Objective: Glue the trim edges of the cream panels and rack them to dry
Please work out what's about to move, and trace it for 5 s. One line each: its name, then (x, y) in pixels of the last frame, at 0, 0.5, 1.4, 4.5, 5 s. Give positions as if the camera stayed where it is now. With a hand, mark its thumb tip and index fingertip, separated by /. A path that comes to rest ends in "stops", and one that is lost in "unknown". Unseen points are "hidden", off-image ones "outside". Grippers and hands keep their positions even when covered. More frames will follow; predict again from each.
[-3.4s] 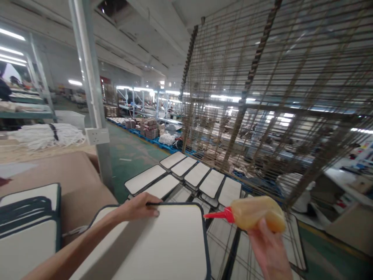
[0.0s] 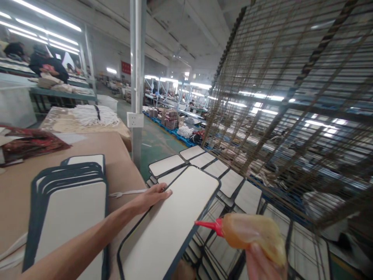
glue squeeze bottle with red nozzle: (251, 234) (247, 241) (257, 238) (314, 279) (301, 260)
cream panel with dark trim: (170, 222) (166, 224) (175, 212) hidden hidden
right hand: (252, 240)/(264, 228) (243, 248)/(257, 231) (252, 242)/(251, 227) outside/(318, 279) (314, 265)/(304, 259)

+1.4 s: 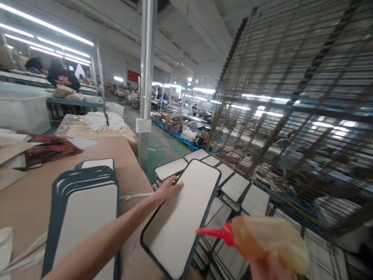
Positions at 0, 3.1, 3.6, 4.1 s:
glue squeeze bottle with red nozzle: (266, 240) outside (313, 266) (312, 252)
cream panel with dark trim: (183, 214) hidden hidden (238, 243)
right hand: (261, 243)/(259, 229) outside (327, 271)/(316, 265) (326, 254)/(321, 250)

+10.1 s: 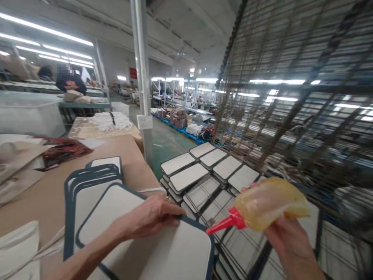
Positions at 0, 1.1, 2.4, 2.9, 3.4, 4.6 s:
glue squeeze bottle with red nozzle: (268, 205) (326, 243) (303, 253) (297, 251) (292, 248) (256, 244)
cream panel with dark trim: hidden outside outside (148, 273) (161, 260) (149, 266)
right hand: (276, 208)/(267, 185) (336, 253)/(331, 217) (312, 263)/(299, 222) unknown

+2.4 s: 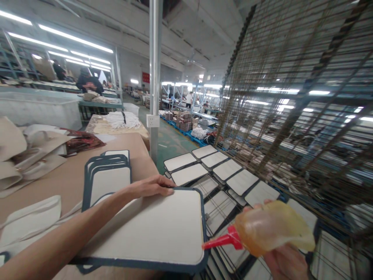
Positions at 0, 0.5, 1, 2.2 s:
glue squeeze bottle with red nozzle: (272, 229) (267, 226) (263, 224) (232, 215)
cream panel with dark trim: (146, 229) (148, 228) (158, 223) (149, 228)
left hand: (176, 193)/(177, 199) (171, 188)/(172, 192) (169, 188)/(167, 191) (161, 178)/(158, 182)

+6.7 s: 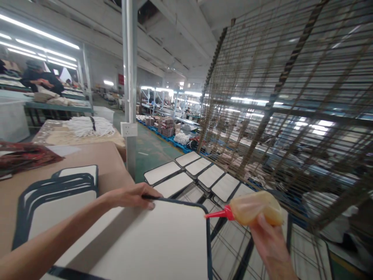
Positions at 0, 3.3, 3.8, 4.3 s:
cream panel with dark trim: hidden (153, 235) (157, 226) (152, 222)

